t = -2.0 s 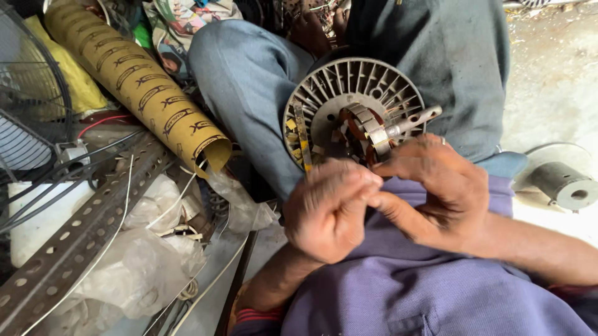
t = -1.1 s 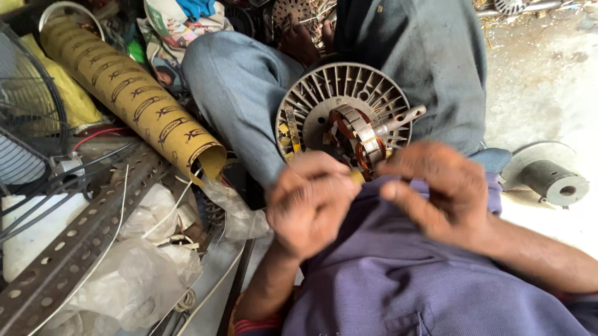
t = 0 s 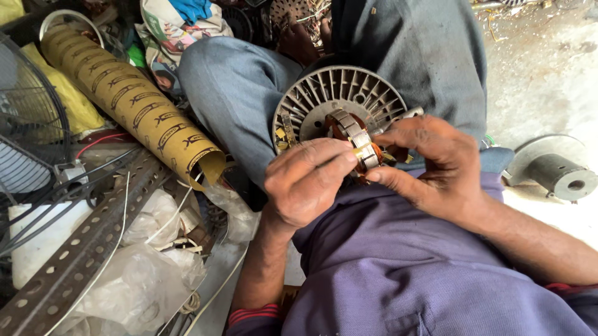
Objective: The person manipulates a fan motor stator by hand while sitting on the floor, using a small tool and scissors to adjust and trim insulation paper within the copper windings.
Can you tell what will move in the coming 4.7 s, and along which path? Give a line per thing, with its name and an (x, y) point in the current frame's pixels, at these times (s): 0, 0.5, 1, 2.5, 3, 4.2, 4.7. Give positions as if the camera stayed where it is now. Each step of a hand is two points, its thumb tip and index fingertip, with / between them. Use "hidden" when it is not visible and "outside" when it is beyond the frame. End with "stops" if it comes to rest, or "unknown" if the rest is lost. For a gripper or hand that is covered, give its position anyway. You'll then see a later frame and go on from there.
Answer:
small yellow insulation paper piece: (360, 151) (352, 148) (355, 148) (353, 146) (357, 149) (286, 158) (335, 212)
left hand: (347, 157)/(348, 152) (345, 152)/(346, 146) (347, 154)/(348, 143) (354, 163)/(351, 150) (346, 156)/(348, 147) (287, 168)/(283, 159) (326, 212)/(293, 174)

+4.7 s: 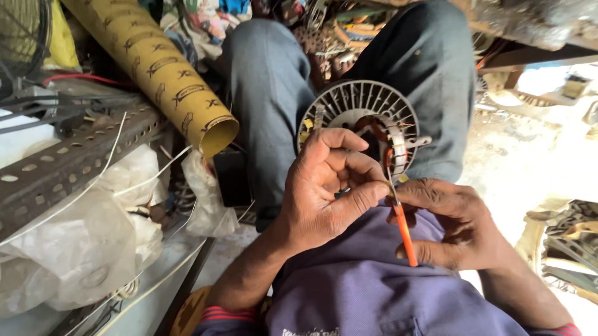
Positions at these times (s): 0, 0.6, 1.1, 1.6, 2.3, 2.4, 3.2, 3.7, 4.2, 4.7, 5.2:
orange-handled scissors: (399, 213) (399, 204) (425, 188) stops
small yellow insulation paper piece: (389, 188) hidden hidden (402, 190) (397, 151) (401, 149) (401, 149) (400, 149) (413, 168) (416, 184) (416, 174)
left hand: (377, 187)/(358, 146) (367, 187)/(355, 148) (389, 201)/(390, 194) (397, 193)/(397, 184) (388, 155)/(394, 146) (389, 154)/(397, 146) (393, 153)/(399, 144) (389, 157)/(400, 146) (400, 167)/(403, 158) (408, 181)/(412, 171) (413, 176)/(423, 161)
right hand: (409, 252)/(400, 196) (406, 237)/(393, 195) (405, 224)/(405, 198) (407, 201)/(410, 190) (407, 182)/(422, 154) (401, 182)/(416, 148) (401, 182)/(414, 148) (401, 182)/(415, 148) (412, 186)/(428, 159) (416, 190)/(420, 180) (422, 188)/(411, 183)

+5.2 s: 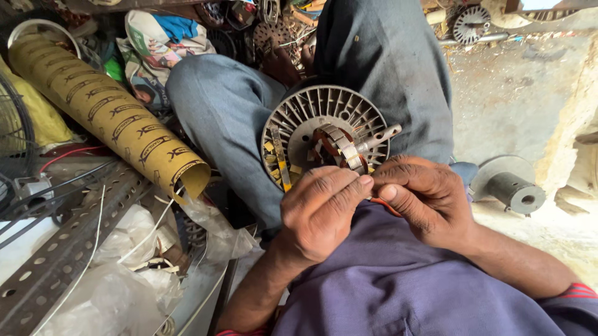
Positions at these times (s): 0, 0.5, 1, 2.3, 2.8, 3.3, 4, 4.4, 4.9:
copper-wound fan stator with shaft: (339, 152) (339, 152) (339, 152) (348, 148) (347, 147) (350, 149) (344, 164) (342, 153) (342, 153)
small yellow insulation paper piece: (371, 181) (372, 188) hidden (352, 156) hidden hidden hidden hidden hidden
left hand: (365, 187)/(365, 174) (360, 190)/(358, 183) (362, 198)/(365, 191) (349, 177)/(350, 162) (360, 175)/(358, 156) (354, 176)/(360, 155) (313, 192)/(302, 185) (314, 188)/(310, 177) (307, 191)/(308, 179)
right hand: (384, 191)/(373, 187) (377, 201)/(378, 179) (378, 193)/(381, 189) (368, 185)/(371, 151) (369, 182)/(373, 149) (369, 186)/(370, 152) (368, 204)/(366, 151) (398, 213)/(377, 188) (407, 232)/(382, 191)

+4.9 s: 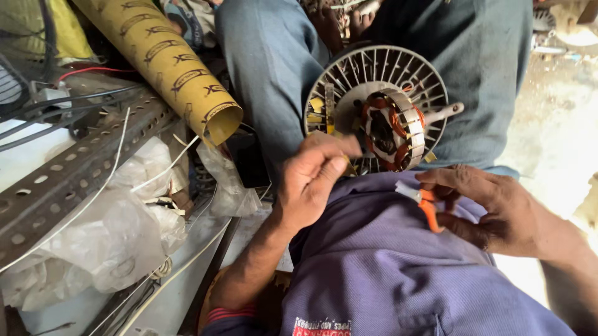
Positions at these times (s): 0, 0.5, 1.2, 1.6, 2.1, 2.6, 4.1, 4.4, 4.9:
copper-wound fan stator with shaft: (392, 130) (392, 130) (392, 130) (392, 130) (392, 130) (392, 130) (397, 123) (398, 122) (403, 120)
orange-handled scissors: (424, 199) (393, 199) (410, 186) (431, 180) stops
small yellow insulation paper piece: (347, 161) (381, 171) hidden hidden (411, 177) (411, 175) (417, 147) (414, 146) (410, 144)
left hand: (341, 163)/(346, 150) (373, 172)/(354, 141) (387, 187)/(385, 179) (408, 186)/(412, 175) (408, 179)/(408, 167) (405, 179)/(407, 169) (410, 146)/(413, 138) (408, 142)/(414, 142) (401, 142)/(400, 131)
right hand: (435, 225)/(418, 179) (396, 229)/(388, 181) (429, 207)/(414, 177) (420, 194)/(420, 173) (418, 194)/(418, 180) (415, 188)/(420, 174) (413, 168)/(425, 139) (413, 168)/(427, 139) (413, 167)/(430, 136)

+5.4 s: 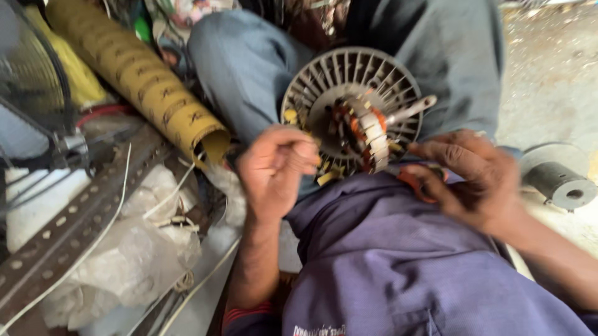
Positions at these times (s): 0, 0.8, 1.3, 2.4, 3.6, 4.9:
orange-handled scissors: (412, 179) (423, 182) (439, 181) (372, 197) (382, 194) hidden
small yellow insulation paper piece: hidden hidden (309, 150) (308, 143) (335, 178) (378, 179)
left hand: (322, 148)/(319, 142) (310, 169)/(304, 158) (315, 160)/(308, 152) (307, 146)/(304, 136) (329, 178)/(310, 153) (374, 181)/(369, 175)
right hand: (410, 175)/(415, 147) (434, 200)/(408, 160) (453, 203)/(427, 165) (391, 220)/(371, 184) (392, 217)/(377, 177) (388, 189)/(388, 177)

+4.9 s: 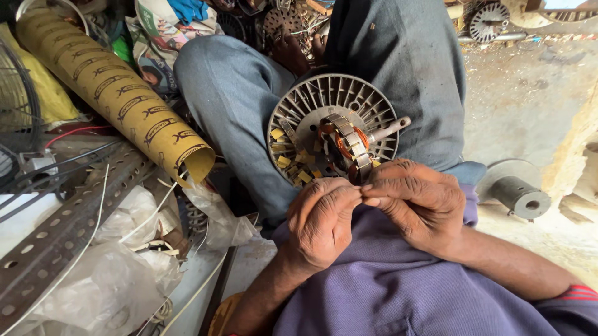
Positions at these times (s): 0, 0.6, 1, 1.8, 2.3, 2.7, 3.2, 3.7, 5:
orange-handled scissors: hidden hidden hidden hidden hidden (400, 191) (397, 198) (363, 214) (392, 201)
small yellow insulation paper piece: (362, 191) (354, 157) (354, 156) (355, 156) hidden hidden hidden hidden hidden
small yellow insulation paper piece: hidden hidden hidden hidden hidden hidden (305, 176) (325, 188) (370, 200)
left hand: (357, 194)/(353, 188) (347, 163)/(347, 152) (351, 160)/(353, 150) (341, 165)/(350, 156) (349, 162)/(363, 152) (299, 160)/(300, 152) (305, 177)/(297, 172) (319, 189)/(313, 168) (366, 210)/(362, 199)
right hand: (371, 201)/(370, 189) (370, 178)/(375, 147) (368, 176)/(372, 145) (372, 177)/(376, 146) (374, 176)/(378, 146) (399, 173)/(399, 143) (412, 212)/(389, 184) (380, 239)/(361, 197) (380, 209)/(378, 189)

